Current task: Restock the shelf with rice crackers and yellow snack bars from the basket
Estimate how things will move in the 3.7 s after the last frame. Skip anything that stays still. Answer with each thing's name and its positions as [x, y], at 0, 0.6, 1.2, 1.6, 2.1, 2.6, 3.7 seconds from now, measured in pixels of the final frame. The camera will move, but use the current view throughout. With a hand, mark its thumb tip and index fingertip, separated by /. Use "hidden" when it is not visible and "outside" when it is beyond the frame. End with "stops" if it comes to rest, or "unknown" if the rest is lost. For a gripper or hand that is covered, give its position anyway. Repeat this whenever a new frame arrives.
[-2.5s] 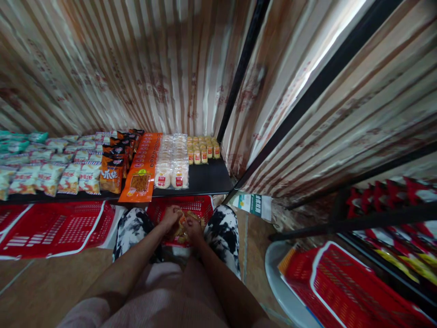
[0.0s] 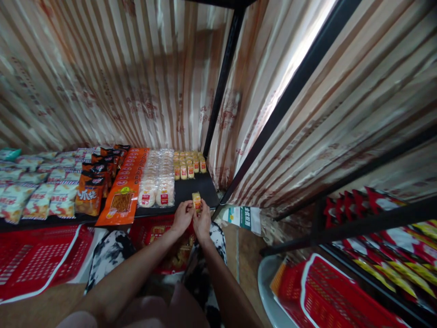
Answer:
yellow snack bar with red label: [197, 200] [201, 189] [201, 182] [202, 178] [201, 173] [199, 169] [197, 168]
left hand: [191, 209]/[194, 203] [197, 197]/[200, 193] [198, 190]/[201, 186] [200, 184]/[202, 181] [200, 179]/[203, 176] [199, 175]/[201, 173] unknown
right hand: [196, 210]/[201, 199] [201, 196]/[205, 188] [202, 191]/[205, 183] unknown

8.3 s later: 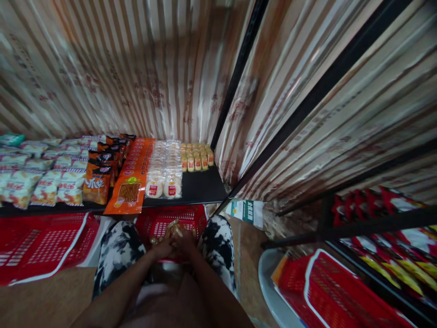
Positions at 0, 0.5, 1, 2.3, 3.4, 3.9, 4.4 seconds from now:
yellow snack bar with red label: [175, 230] [180, 226] [187, 224] [196, 209] [205, 191] [210, 183] [213, 178]
left hand: [177, 250]/[179, 247] [183, 243]/[182, 243] [190, 220]/[188, 223] [192, 207]/[192, 202] [202, 189]/[200, 181] [206, 185]/[207, 179] [209, 183]/[211, 178]
right hand: [175, 235]/[173, 236] [182, 224]/[181, 224] unknown

